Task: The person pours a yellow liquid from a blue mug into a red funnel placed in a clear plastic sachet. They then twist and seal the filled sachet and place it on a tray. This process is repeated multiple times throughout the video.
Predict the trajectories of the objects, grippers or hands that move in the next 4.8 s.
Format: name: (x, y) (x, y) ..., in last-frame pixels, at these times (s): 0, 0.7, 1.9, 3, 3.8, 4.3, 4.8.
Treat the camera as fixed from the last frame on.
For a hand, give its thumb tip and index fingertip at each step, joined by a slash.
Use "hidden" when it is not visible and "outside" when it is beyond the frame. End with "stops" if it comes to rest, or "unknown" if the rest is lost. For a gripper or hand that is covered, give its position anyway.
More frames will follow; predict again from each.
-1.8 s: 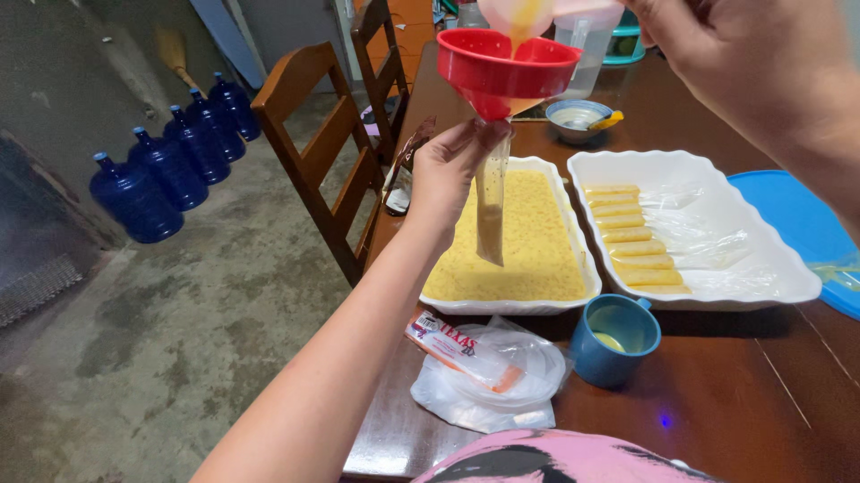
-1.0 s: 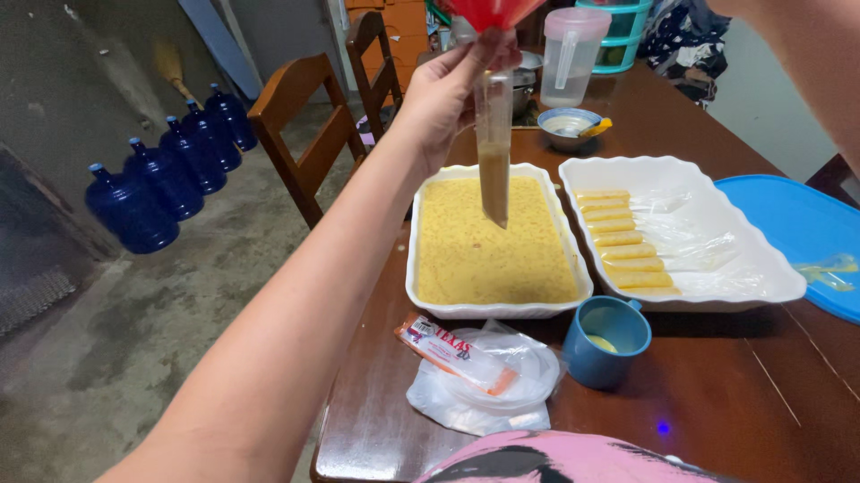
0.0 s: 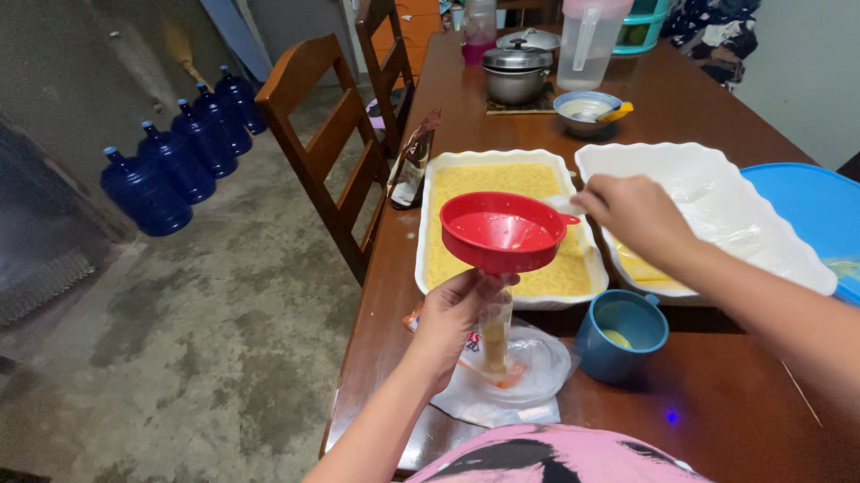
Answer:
red plastic funnel: (503, 233) (522, 214) (536, 207) (637, 295) stops
white measuring scoop: (562, 207) (579, 138) (556, 204) (653, 289) stops
clear plastic sachet: (494, 333) (502, 326) (507, 310) (522, 300) (553, 178) (545, 166) (518, 143)
left hand: (493, 275)/(509, 274) (509, 263)/(520, 263) (518, 250)/(530, 252) (532, 269)/(513, 242) (549, 143)/(575, 174) (546, 125)/(555, 147) (478, 104)/(481, 105)
right hand: (575, 199)/(590, 200) (643, 132)/(640, 157) (575, 179)/(570, 195) (542, 262)/(530, 245) (575, 56)/(555, 89) outside/(554, 35) (539, 177)/(544, 169)

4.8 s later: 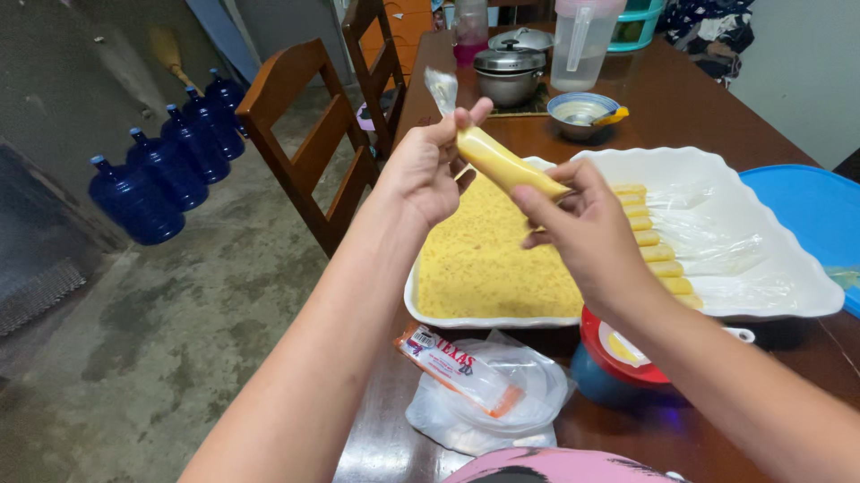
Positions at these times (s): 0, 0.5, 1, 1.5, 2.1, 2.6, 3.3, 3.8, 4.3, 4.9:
clear plastic sachet: (500, 161) (498, 165) (491, 206) (520, 183) (470, 241) (532, 228) (519, 218) (534, 180) (536, 222) (549, 207)
left hand: (457, 118)/(459, 120) (472, 104)/(480, 115) (480, 162)/(484, 157) (482, 155)/(495, 148) (515, 183)/(509, 201) (547, 178)/(553, 166) (531, 176)/(542, 171) (547, 172)/(533, 162) (534, 161)/(539, 159) (534, 136)/(537, 151)
right hand: (523, 199)/(528, 189) (520, 220)/(493, 210) (522, 245)/(525, 223) (540, 233)/(531, 228) (538, 202)/(542, 197) (554, 165)/(566, 176) (545, 183)/(540, 180) (554, 166)/(563, 166) (545, 161)/(552, 131) (548, 131)/(548, 129)

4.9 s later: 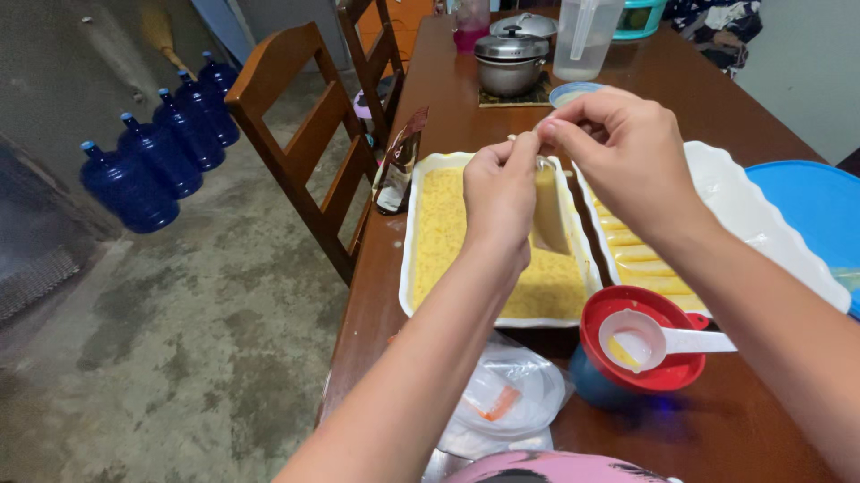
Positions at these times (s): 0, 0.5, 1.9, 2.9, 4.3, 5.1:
clear plastic sachet: (548, 208) (540, 229) (663, 218) (654, 285) stops
left hand: (534, 131)/(537, 147) (550, 164)/(548, 171) (642, 223)/(630, 158) (470, 362)/(481, 330) (484, 341)/(483, 339) (473, 342)/(475, 348)
right hand: (549, 127)/(549, 124) (555, 128)/(560, 131) (691, 228)/(691, 217) (504, 365)/(505, 355) (499, 329)/(492, 371) (484, 346)/(488, 354)

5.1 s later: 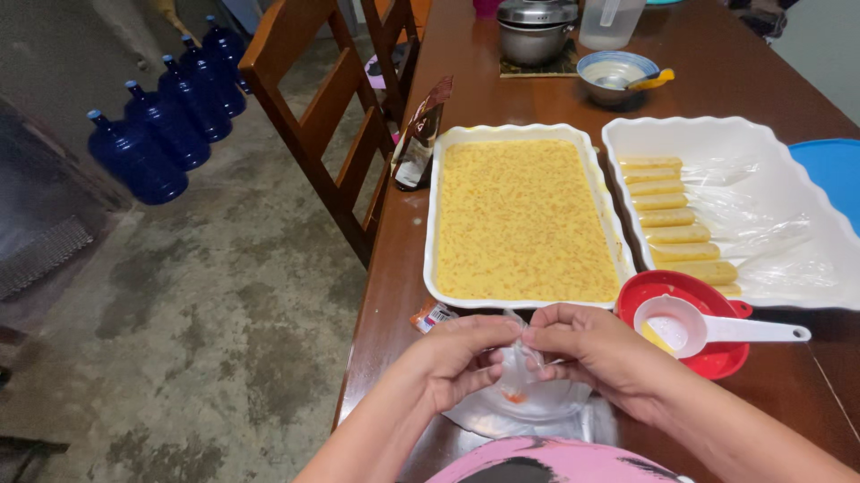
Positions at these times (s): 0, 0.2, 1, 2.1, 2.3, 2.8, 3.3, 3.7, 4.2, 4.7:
clear plastic sachet: (519, 356) (512, 341) (510, 350) (507, 347) (503, 342) (512, 353) (525, 324) (543, 311) (558, 306) (576, 317)
left hand: (511, 327)/(512, 332) (505, 324)/(495, 336) (498, 312)/(500, 326) (500, 322)/(488, 337) (501, 315)/(493, 329) (512, 330)/(509, 317) (530, 319)/(538, 313) (542, 303)/(548, 302) (550, 290)/(553, 293) (565, 301)/(569, 301)
right hand: (525, 331)/(527, 339) (527, 330)/(533, 327) (517, 321)/(516, 333) (514, 325)/(511, 333) (518, 314)/(514, 321) (519, 329)/(521, 334) (536, 298)/(535, 304) (620, 243)/(617, 253) (742, 199)/(751, 207) (759, 180)/(762, 192)

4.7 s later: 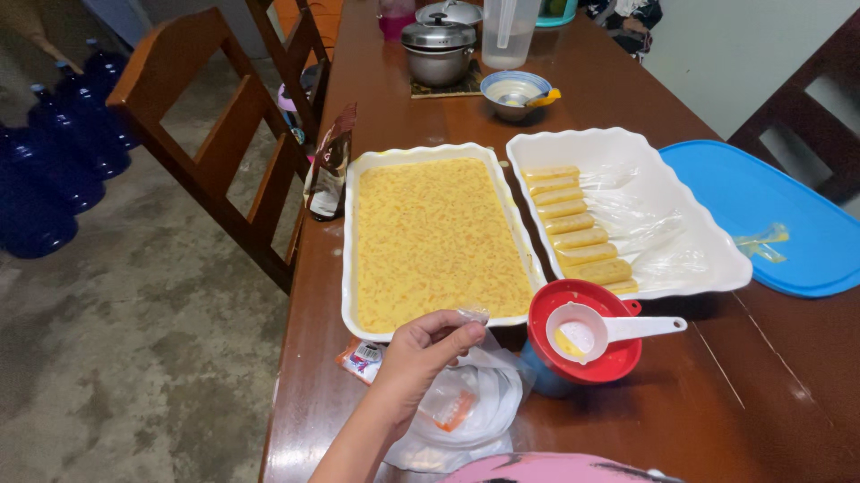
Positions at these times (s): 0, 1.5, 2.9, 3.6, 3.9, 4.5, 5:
red plastic funnel: (585, 333) (589, 339) (525, 295) (442, 323) (447, 322) (454, 310) (456, 309)
white measuring scoop: (599, 330) (599, 330) (534, 280) (471, 220) (475, 227) (498, 257) (491, 232)
clear plastic sachet: (489, 345) (473, 350) (501, 368) (457, 388) (456, 388) (493, 379) (458, 383)
left hand: (476, 331)/(482, 329) (470, 346)/(471, 332) (504, 336)/(519, 335) (433, 371)/(446, 367) (436, 362)/(449, 352) (447, 353)/(456, 342) (450, 350)/(459, 340)
right hand: (626, 200)/(632, 208) (608, 301)/(610, 300) (525, 252)/(524, 252) (503, 218)/(514, 221) (507, 236)/(512, 232) (508, 251)/(512, 261) (533, 235)/(526, 251)

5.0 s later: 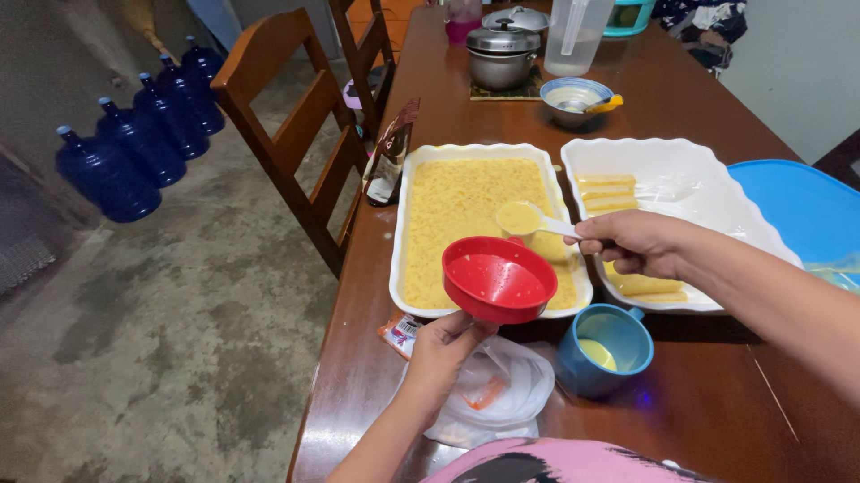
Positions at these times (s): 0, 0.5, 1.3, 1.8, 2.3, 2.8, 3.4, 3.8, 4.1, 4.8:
red plastic funnel: (499, 280) (503, 277) (515, 270) (531, 265) (539, 262) (529, 256) (545, 242) (643, 249) (629, 347) (615, 366)
white measuring scoop: (537, 221) (559, 206) (548, 253) (564, 271) (563, 265) (554, 259) (571, 245) (686, 258) (652, 356) (632, 372)
clear plastic sachet: (492, 356) (497, 348) (506, 347) (513, 353) (516, 353) (511, 353) (505, 351) (503, 352) (504, 349) (497, 362)
left hand: (487, 323)/(497, 318) (491, 319)/(501, 312) (506, 312)/(515, 304) (516, 307)/(527, 296) (521, 303)/(531, 289) (519, 302)/(528, 292) (519, 303)/(532, 295) (518, 306)/(530, 289) (520, 307)/(532, 294) (519, 339)/(516, 295)
right hand: (579, 230)/(570, 245) (610, 215)/(595, 231) (612, 269)/(608, 252) (628, 302)/(622, 271) (585, 181)/(558, 193) (564, 202)/(555, 211) (584, 200)/(573, 209) (674, 227)/(661, 240) (661, 305)/(654, 312) (520, 301)/(527, 295)

